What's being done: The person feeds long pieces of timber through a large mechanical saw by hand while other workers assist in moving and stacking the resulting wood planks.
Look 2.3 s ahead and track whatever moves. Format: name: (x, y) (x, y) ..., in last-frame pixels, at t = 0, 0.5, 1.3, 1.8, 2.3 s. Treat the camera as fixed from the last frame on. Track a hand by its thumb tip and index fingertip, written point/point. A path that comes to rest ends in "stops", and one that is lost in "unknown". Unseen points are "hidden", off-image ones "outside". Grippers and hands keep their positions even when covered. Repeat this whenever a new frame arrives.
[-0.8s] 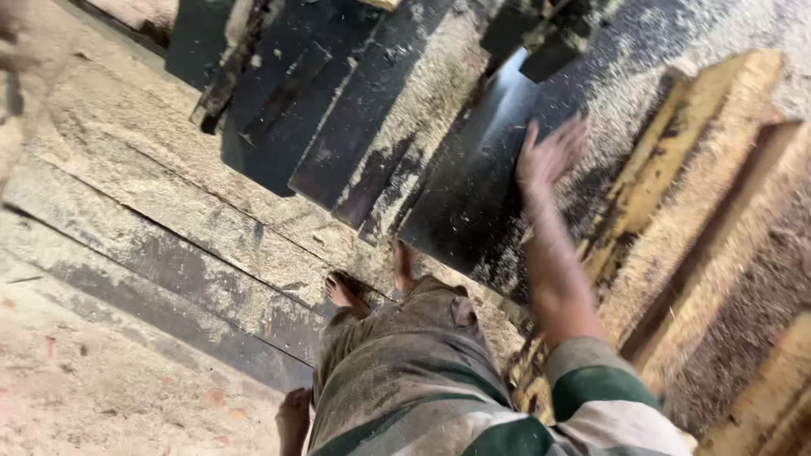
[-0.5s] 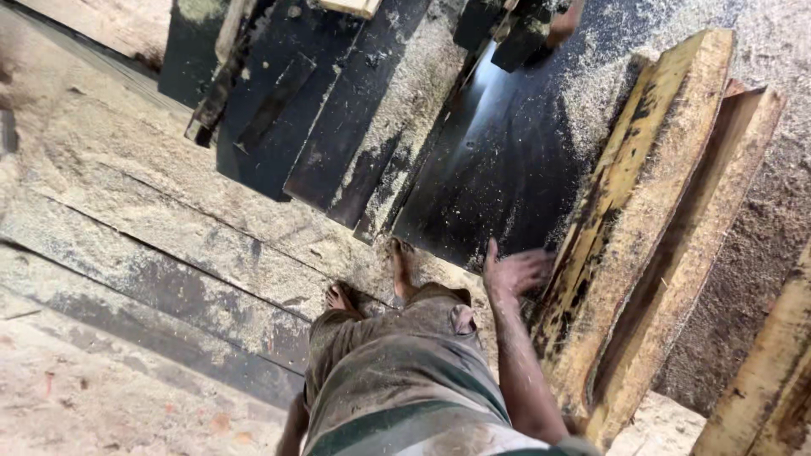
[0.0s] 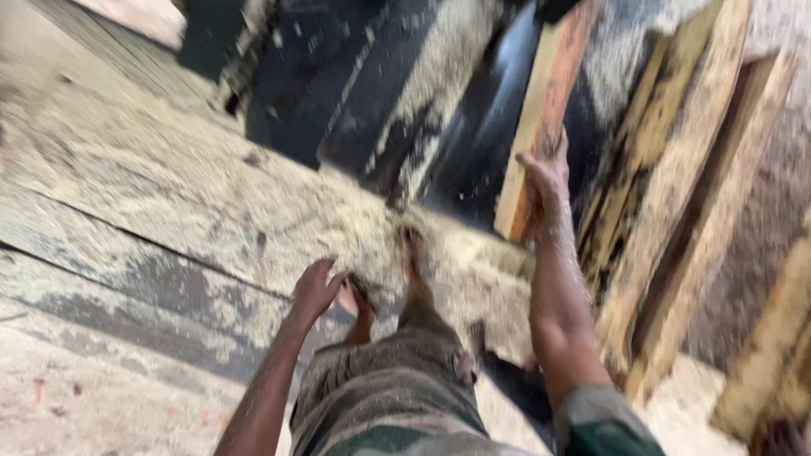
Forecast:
reddish-orange timber plank: (545, 117) (457, 199) (487, 112) (480, 110) (484, 81)
left hand: (346, 274)/(333, 259) (409, 318)/(411, 297) (466, 225)/(438, 155) (451, 208)/(432, 158) (436, 162)/(441, 133)
right hand: (517, 153)/(568, 121) (390, 281)/(443, 248) (438, 157)/(498, 133) (486, 141)/(488, 131) (503, 118)/(496, 104)

